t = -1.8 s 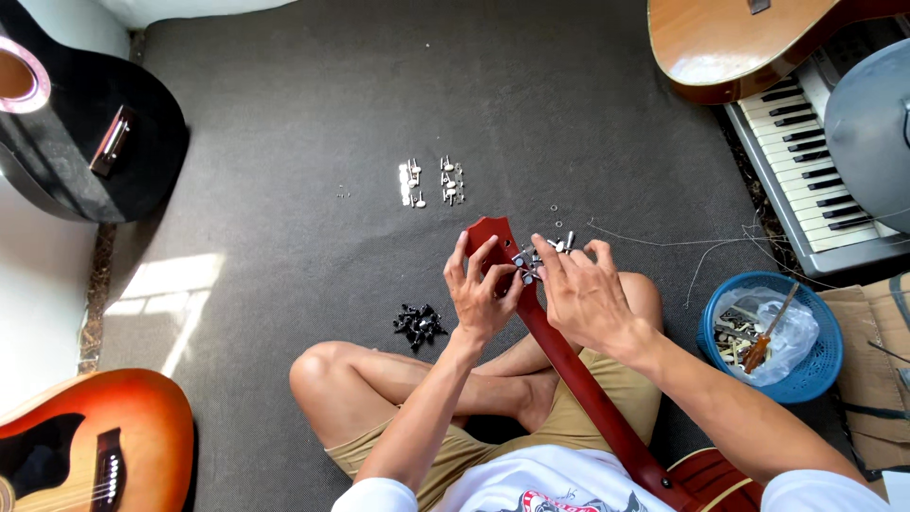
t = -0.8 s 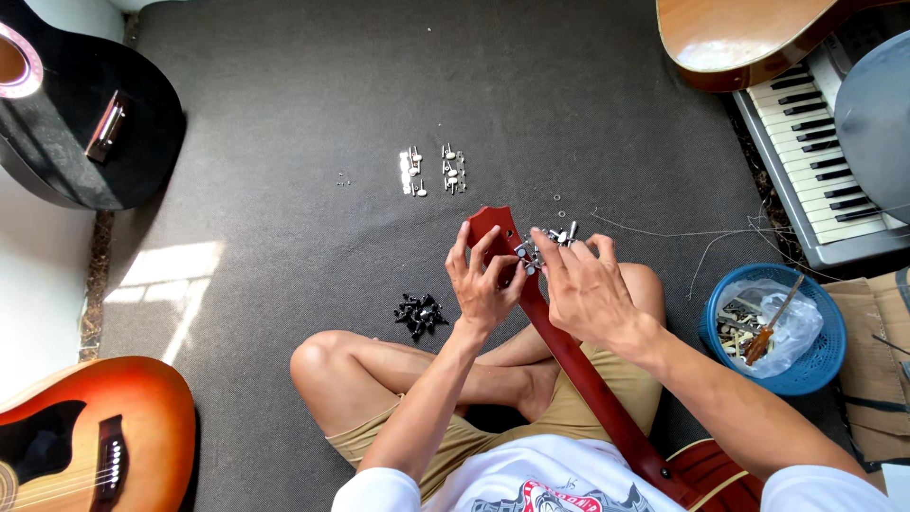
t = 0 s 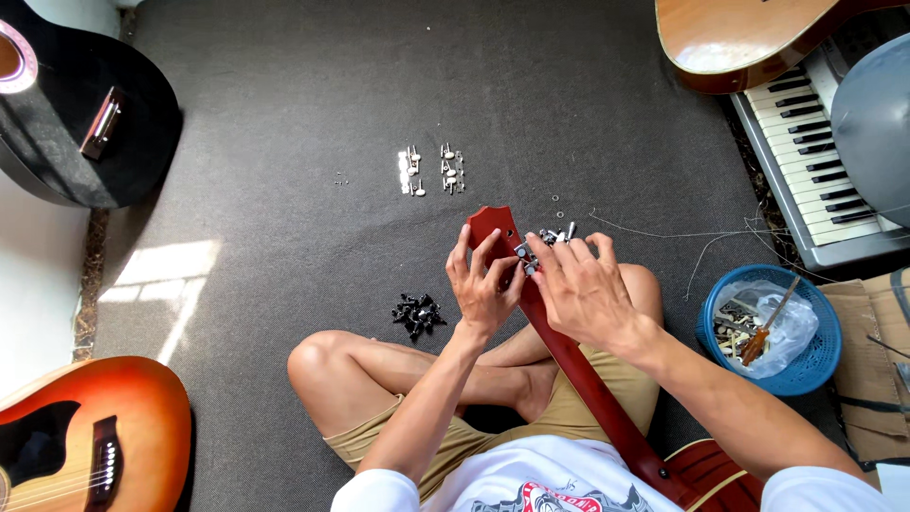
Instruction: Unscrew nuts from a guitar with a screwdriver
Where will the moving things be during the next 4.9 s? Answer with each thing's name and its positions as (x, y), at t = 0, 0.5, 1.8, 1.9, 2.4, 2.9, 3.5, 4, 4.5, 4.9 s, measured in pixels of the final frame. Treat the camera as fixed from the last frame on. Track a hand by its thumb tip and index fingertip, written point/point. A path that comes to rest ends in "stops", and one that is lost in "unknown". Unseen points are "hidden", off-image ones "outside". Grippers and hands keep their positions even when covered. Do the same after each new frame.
right hand: (539, 273)/(527, 234) (551, 267)/(539, 232) (545, 269)/(528, 227) (545, 272)/(526, 228) (549, 271)/(529, 234) (544, 268)/(534, 225) (540, 269)/(526, 233) (539, 275)/(521, 236) (545, 270)/(525, 234) (603, 250)/(574, 232)

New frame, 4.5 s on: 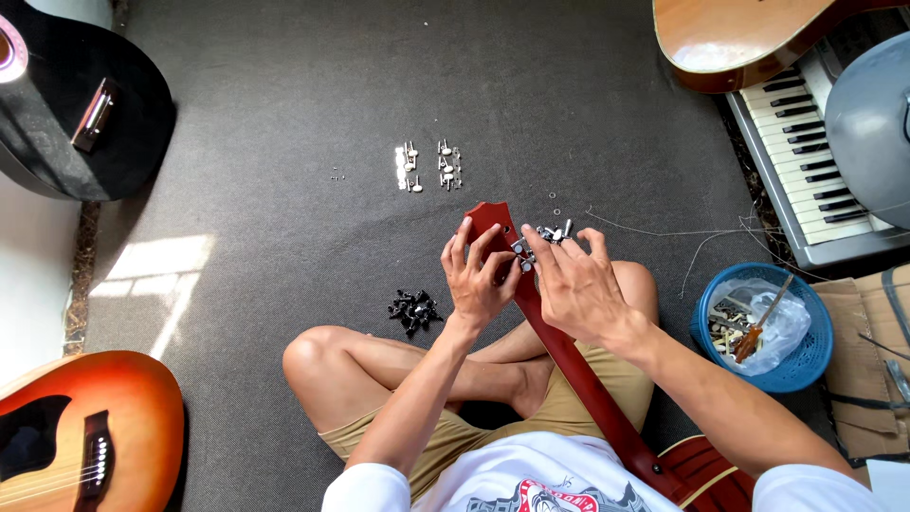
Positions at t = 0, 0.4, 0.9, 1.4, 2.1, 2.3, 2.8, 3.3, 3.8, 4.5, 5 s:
small red-handled screwdriver: hidden (583, 246) (561, 233) (552, 237) (586, 269) (586, 272) (585, 280) (584, 284) (610, 233) (575, 220) (586, 220)
chrome tuning peg: (528, 265) (528, 265) (528, 265) (528, 265) (526, 286) (525, 288) (523, 292) (528, 300) (568, 242) (562, 227) hidden
left hand: (518, 257)/(512, 258) (515, 257)/(510, 259) (514, 260)/(512, 262) (512, 266)/(509, 269) (524, 302)/(520, 304) (525, 301)/(520, 304) (520, 300)/(514, 300) (521, 309)/(521, 302) (482, 297)/(486, 287) (472, 320)/(474, 312) (493, 296)/(470, 273)
right hand: (543, 264)/(523, 228) (600, 246)/(572, 228) (541, 228)/(543, 219) (523, 247)/(525, 250) (538, 276)/(536, 279) (538, 278)/(536, 284) (537, 285)/(534, 289) (541, 293)/(539, 298) (579, 239)/(581, 248) (565, 225)/(569, 224) (588, 217)/(579, 224)

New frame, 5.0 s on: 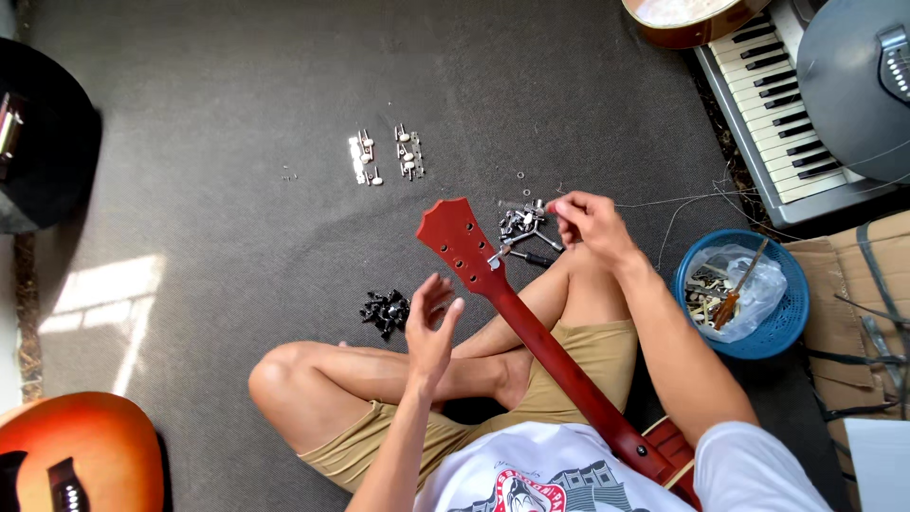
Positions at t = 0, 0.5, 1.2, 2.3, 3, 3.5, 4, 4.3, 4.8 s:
red guitar: (577, 385) (566, 391) (563, 391) (555, 403) (546, 406) (557, 411) (562, 419) (567, 419) (566, 412)
small red-handled screwdriver: (555, 208) (539, 285) (530, 287) (502, 281) (501, 286) (499, 294) stops
left hand: (463, 301)/(439, 276) (495, 276)/(483, 269) (494, 275)/(484, 272) (495, 279)/(487, 283) stops
right hand: (556, 204)/(548, 212) (537, 289)/(531, 280) (524, 289)/(521, 282) (524, 300)/(517, 290) (506, 284)/(505, 273) (502, 291)/(501, 277) (511, 301)/(501, 277) (514, 294)/(502, 268) (506, 293)/(499, 269)

